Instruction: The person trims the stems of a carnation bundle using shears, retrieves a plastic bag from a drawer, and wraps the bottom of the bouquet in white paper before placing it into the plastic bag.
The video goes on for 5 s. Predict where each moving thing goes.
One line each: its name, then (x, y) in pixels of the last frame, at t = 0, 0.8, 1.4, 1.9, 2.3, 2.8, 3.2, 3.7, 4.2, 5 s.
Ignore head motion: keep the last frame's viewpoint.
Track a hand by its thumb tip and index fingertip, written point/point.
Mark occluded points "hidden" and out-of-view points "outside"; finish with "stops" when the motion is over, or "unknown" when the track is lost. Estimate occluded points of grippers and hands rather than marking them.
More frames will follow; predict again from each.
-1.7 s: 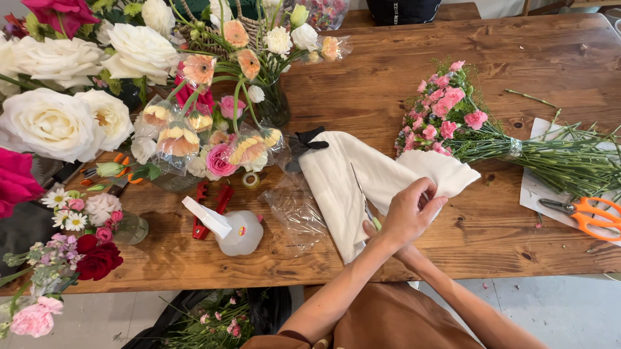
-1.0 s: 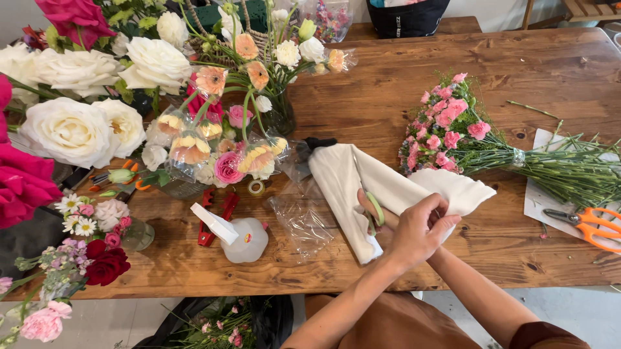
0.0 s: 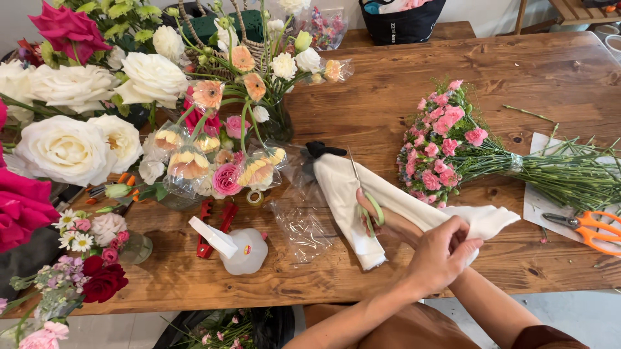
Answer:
green-handled scissors: (364, 194) (380, 208) (380, 198) (378, 186) (370, 183) (367, 181) (360, 182) (391, 204) (493, 257) (559, 252)
roll of white paper: (346, 210) (346, 210) (353, 207) (359, 206) (355, 206) (355, 207) (355, 209) (366, 211) stops
sheet of white paper: (444, 219) (437, 226) (437, 226) (437, 226) (437, 226) (437, 226) (437, 226) (437, 226) (417, 225) outside
small black object: (324, 149) (277, 135) (290, 150) stops
left hand: (480, 244)/(468, 246) (281, 143)/(273, 131) (356, 157)/(352, 160) (356, 154)/(356, 155) (350, 151)/(352, 154) (352, 158)/(353, 162) (352, 165)/(352, 169) (328, 176)/(327, 159) (384, 193)/(389, 198) (588, 215)/(573, 231)
right hand: (359, 189)/(362, 223) (377, 210)/(378, 235) (387, 195)/(377, 226) (378, 184)/(377, 210) (378, 178)/(369, 211) (371, 179)/(369, 208) (364, 180)/(363, 208) (393, 210)/(413, 236) (497, 278)/(522, 288) (572, 170)/(546, 160)

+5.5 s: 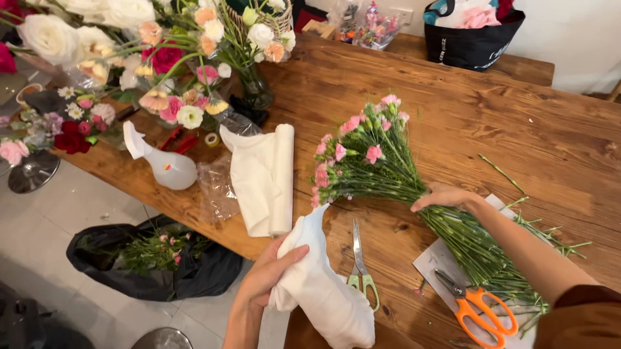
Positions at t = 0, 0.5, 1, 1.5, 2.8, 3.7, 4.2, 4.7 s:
sheet of white paper: (320, 286) (427, 227) (409, 227) (406, 229) (413, 266) (411, 271) (400, 265) (396, 261)
pink carnation bouquet: (400, 179) (505, 95) (568, 117) (490, 133) (444, 165) (428, 164) (418, 168) (418, 168)
left hand: (311, 250)/(318, 239) (413, 198)/(417, 185) (372, 224)/(355, 213) (369, 233)/(364, 237) (388, 231)/(385, 227) (419, 239)/(394, 212) (408, 234)/(396, 221) (400, 230)/(384, 219)
right hand: (415, 211)/(424, 185) (480, 154)/(488, 138) (505, 145)/(531, 125) (445, 162)/(462, 152) (433, 196)/(438, 204) (425, 184)/(423, 201) (445, 312)/(445, 318) (435, 252)/(436, 250)

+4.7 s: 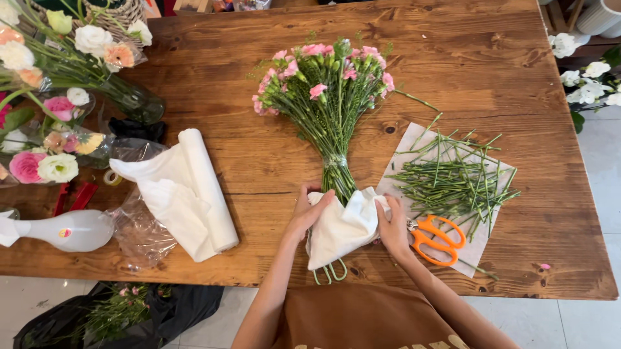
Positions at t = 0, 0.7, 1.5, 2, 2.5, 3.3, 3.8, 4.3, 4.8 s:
sheet of white paper: (343, 227) (331, 237) (340, 234) (349, 228) (349, 228) (349, 228) (349, 228) (349, 225) (346, 212)
clear plastic bag: (143, 233) (143, 233) (130, 218) (176, 205) (372, 263) (391, 264) (385, 254) (394, 255) (394, 250)
left hand: (336, 196)/(321, 189) (317, 191)/(313, 189) (97, 248)/(104, 250) (126, 200)/(130, 209) (302, 217)/(320, 172) (314, 238)/(316, 239) (322, 232)/(322, 235) (318, 233)/(322, 233) (310, 218)/(319, 212)
right hand: (375, 202)/(377, 199) (323, 219)/(344, 184) (350, 202)/(368, 173) (288, 207)/(284, 155) (336, 181)/(345, 196) (373, 224)/(373, 225) (378, 230)/(383, 234) (373, 229)/(370, 223) (374, 231)/(372, 211)

